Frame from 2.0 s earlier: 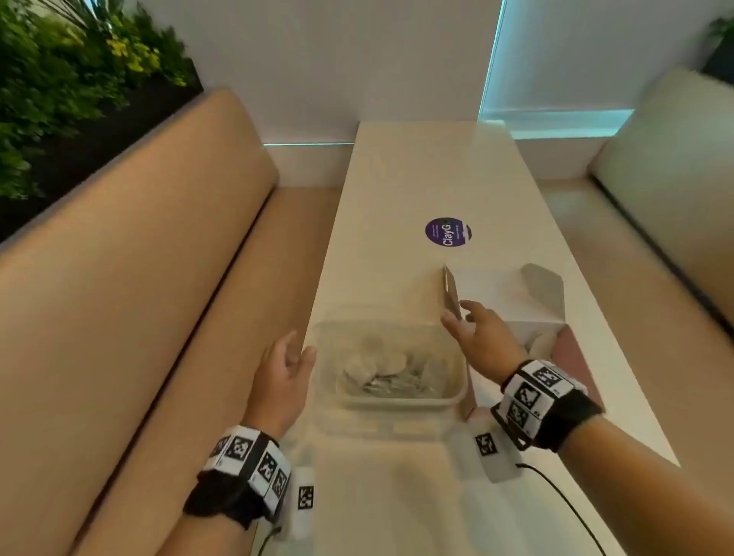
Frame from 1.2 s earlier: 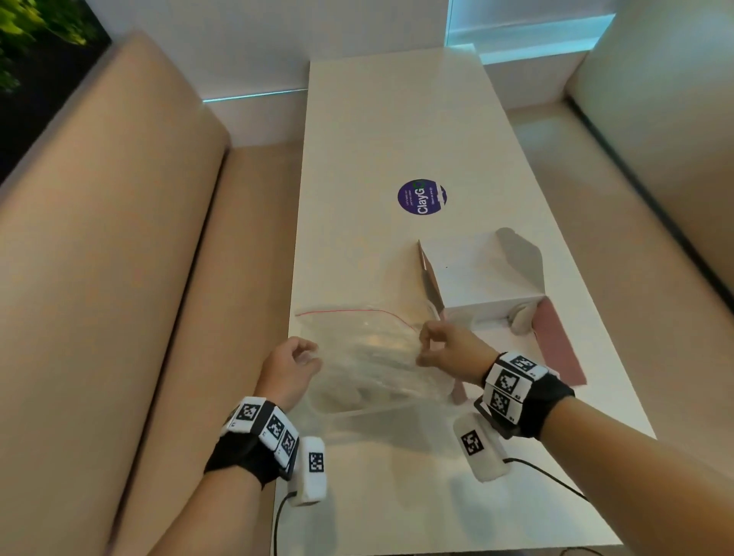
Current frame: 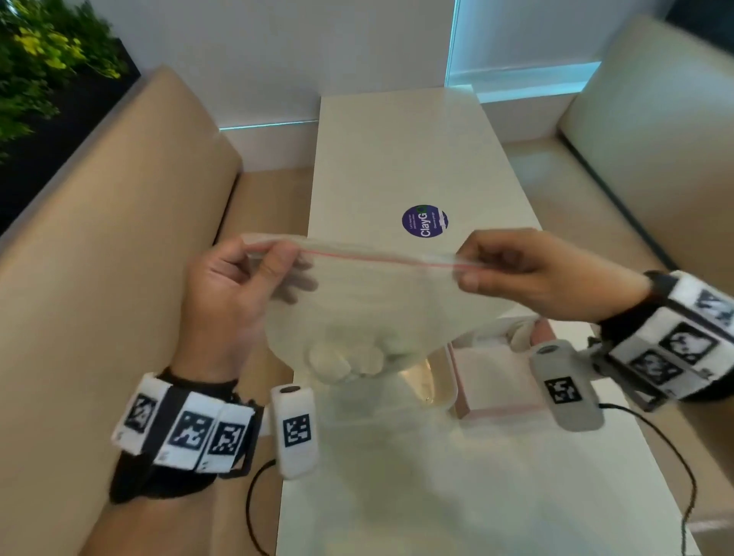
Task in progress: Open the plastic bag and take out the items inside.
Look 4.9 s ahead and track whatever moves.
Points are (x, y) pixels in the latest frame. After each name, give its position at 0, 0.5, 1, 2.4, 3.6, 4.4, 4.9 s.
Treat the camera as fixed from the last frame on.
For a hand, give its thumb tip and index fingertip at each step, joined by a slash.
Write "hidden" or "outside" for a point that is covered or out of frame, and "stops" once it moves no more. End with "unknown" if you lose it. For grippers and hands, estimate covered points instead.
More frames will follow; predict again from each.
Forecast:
clear zip plastic bag: (369, 312) (428, 432) (427, 428) (412, 454) (403, 433) (419, 412) (401, 425)
left hand: (292, 249)/(301, 253) (356, 378)/(359, 384) (379, 355)/(377, 360) (368, 375)/(372, 372) (332, 380)/(347, 335) (358, 379)/(368, 363) (317, 388)/(333, 387)
right hand: (454, 271)/(466, 284) (495, 376)/(494, 382) (419, 371)/(413, 338) (370, 392)/(381, 393) (421, 389)/(447, 395) (487, 373)/(496, 341) (499, 397)/(475, 382)

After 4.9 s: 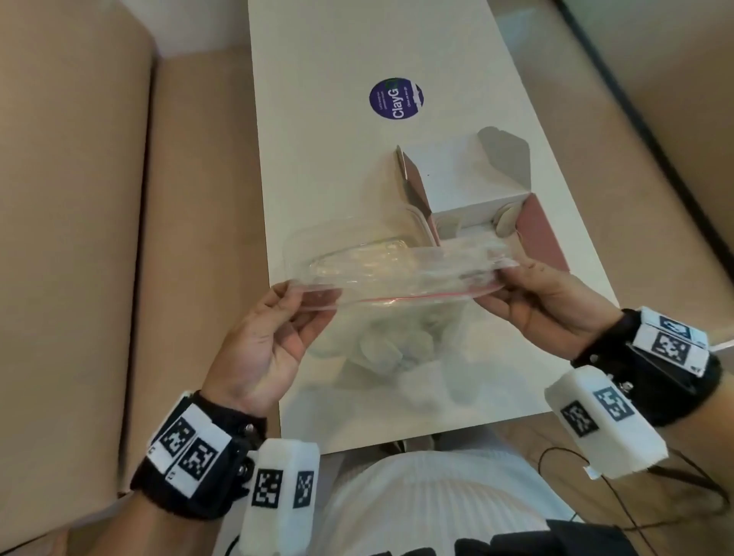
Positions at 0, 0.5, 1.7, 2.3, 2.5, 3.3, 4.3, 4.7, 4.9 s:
clear zip plastic bag: (399, 315) (449, 308) (427, 331) (445, 323) (452, 324) (434, 340) stops
left hand: (298, 289)/(317, 286) (366, 282)/(365, 304) (359, 310)/(363, 324) (369, 314)/(371, 311) (402, 358)/(387, 333) (385, 346)/(377, 357) (378, 378)/(370, 321) (381, 381)/(372, 321) (392, 367)/(377, 317)
right hand: (508, 271)/(475, 262) (473, 260)/(448, 268) (455, 301)/(447, 310) (465, 295)/(445, 313) (481, 286)/(445, 285) (462, 313)/(471, 324) (451, 331)/(459, 312) (471, 328)/(473, 323) (469, 336)/(457, 312)

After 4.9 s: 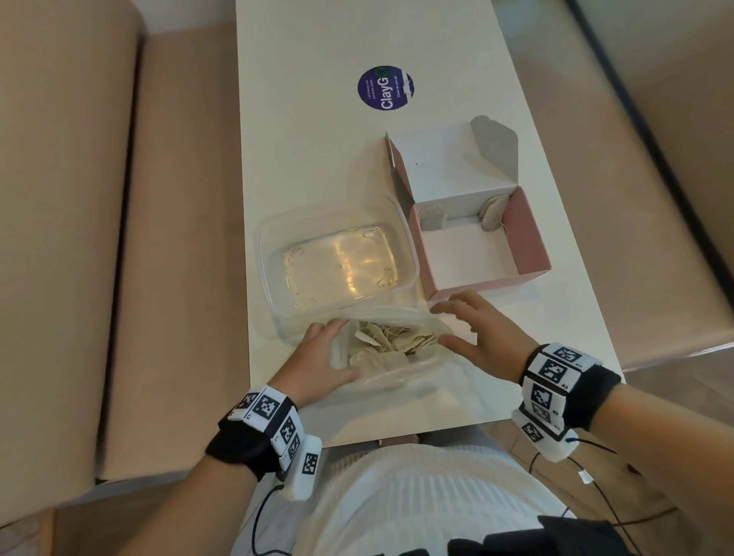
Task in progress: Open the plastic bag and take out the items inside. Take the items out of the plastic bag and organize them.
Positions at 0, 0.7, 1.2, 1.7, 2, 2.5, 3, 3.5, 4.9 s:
clear zip plastic bag: (395, 350) (376, 364) stops
bunch of pale tea bags: hidden (405, 336) (384, 319) (308, 289) (356, 304) (390, 326) (331, 307) (329, 306) (377, 306)
left hand: (362, 368)/(351, 317) (401, 351)/(392, 302) (378, 326)/(380, 331) (310, 295)/(311, 299) (351, 308)/(352, 311) (383, 314)/(384, 330) (328, 304)/(326, 317) (324, 302)/(312, 281) (368, 305)/(368, 304)
right hand: (441, 340)/(431, 315) (431, 330)/(431, 332) (424, 313)/(421, 303) (415, 340)/(412, 333) (403, 343)/(403, 342) (388, 308)/(387, 303) (400, 333)/(392, 318) (403, 334)/(405, 327) (402, 303)/(405, 300)

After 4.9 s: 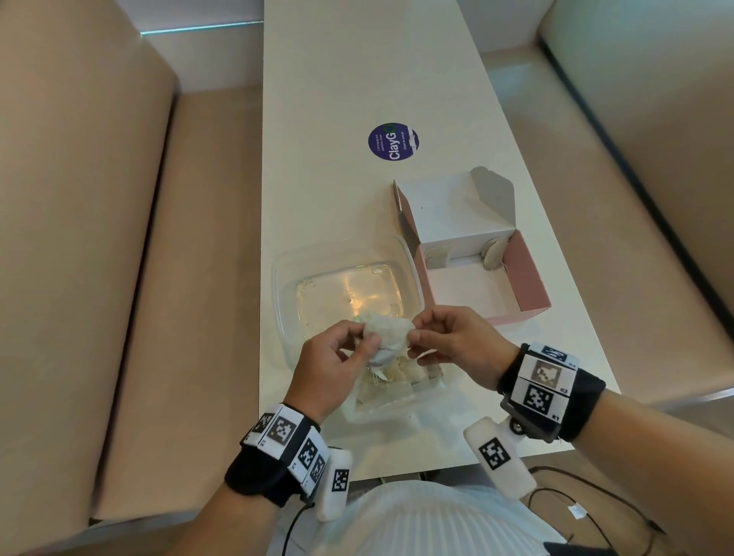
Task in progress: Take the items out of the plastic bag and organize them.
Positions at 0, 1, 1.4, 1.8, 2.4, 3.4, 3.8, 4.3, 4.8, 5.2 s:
bunch of pale tea bags: (387, 338) (383, 356) (336, 348) (305, 321) (378, 359) (326, 342) (325, 335) (390, 365) (391, 355) (388, 343)
left hand: (378, 336)/(378, 336) (378, 351)/(379, 353) (331, 343)/(332, 340) (296, 316)/(285, 304) (367, 349)/(373, 345) (321, 337)/(320, 338) (321, 327)/(322, 330) (381, 354)/(391, 332) (399, 368)/(396, 332) (390, 352)/(386, 324)
right hand: (410, 335)/(413, 332) (383, 329)/(375, 315) (389, 377)/(390, 365) (377, 362)/(377, 363) (378, 349)/(369, 343) (379, 376)/(385, 381) (412, 340)/(416, 343) (404, 351)/(402, 353) (393, 333)/(389, 324) (400, 313)/(398, 313)

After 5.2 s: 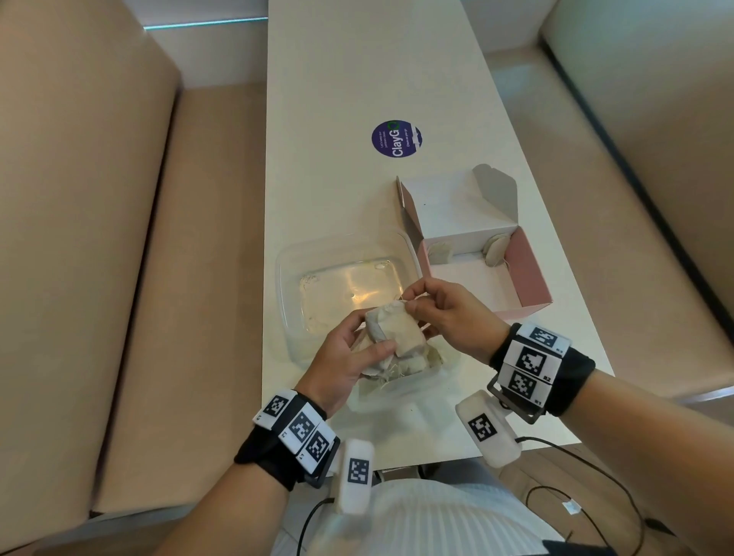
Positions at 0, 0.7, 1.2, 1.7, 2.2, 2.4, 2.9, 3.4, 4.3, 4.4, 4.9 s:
bunch of pale tea bags: (392, 335) (380, 329) (357, 305) (355, 296) (347, 295) (362, 295) (369, 305) (364, 312) (375, 320) (376, 319) (369, 311)
small stack of white tea bags: hidden (401, 323) (416, 290) (381, 311) (396, 310) (375, 302) (385, 304) (405, 323) (396, 320) (399, 315) (422, 331)
left hand: (395, 343)/(391, 316) (379, 315)/(388, 313) (352, 301)/(355, 303) (356, 293)/(359, 287) (348, 292)/(351, 286) (370, 307)/(372, 288) (377, 309)/(378, 291) (371, 306)/(363, 285) (391, 346)/(382, 297) (391, 347)/(381, 296) (383, 326)/(363, 278)
right hand: (404, 305)/(402, 305) (400, 307)/(393, 300) (421, 285)/(426, 286) (387, 306)/(385, 301) (403, 301)/(403, 296) (385, 297)/(384, 282) (391, 295)/(395, 294) (403, 316)/(395, 304) (399, 311)/(396, 309) (408, 303)/(408, 303) (418, 320)/(414, 317)

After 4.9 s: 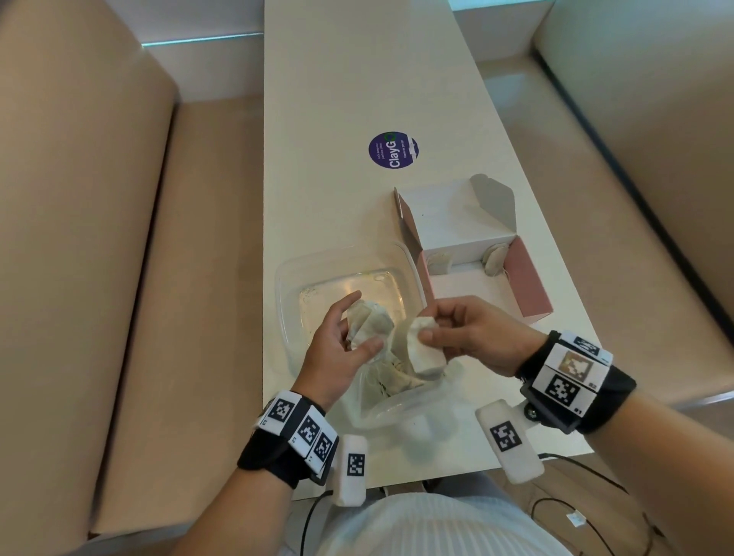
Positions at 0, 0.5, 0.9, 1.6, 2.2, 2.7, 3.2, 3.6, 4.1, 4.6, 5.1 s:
bunch of pale tea bags: (369, 326) (381, 337) (387, 348) (376, 340) (380, 324) (386, 346) (416, 335) (420, 311) (435, 308) (416, 309) (412, 303)
small stack of white tea bags: (423, 346) (431, 351) (416, 360) (414, 337) (401, 332) (406, 351) (444, 331) (478, 327) (464, 321) (492, 298) (462, 336)
left hand: (384, 341)/(363, 293) (393, 353)/(386, 310) (403, 369)/(402, 322) (362, 337)/(371, 316) (374, 317)/(385, 323) (391, 330)/(397, 335) (425, 336)/(433, 330) (424, 318)/(419, 279) (454, 330)/(440, 287) (422, 333)/(415, 285) (418, 318)/(410, 282)
right hand: (419, 335)/(415, 332) (417, 338)/(409, 335) (408, 343)/(394, 330) (411, 321)/(407, 316) (403, 323)/(397, 320) (404, 338)/(404, 333) (437, 318)/(440, 313) (478, 315)/(459, 293) (458, 307)/(462, 306) (487, 286)/(490, 280) (451, 326)/(453, 321)

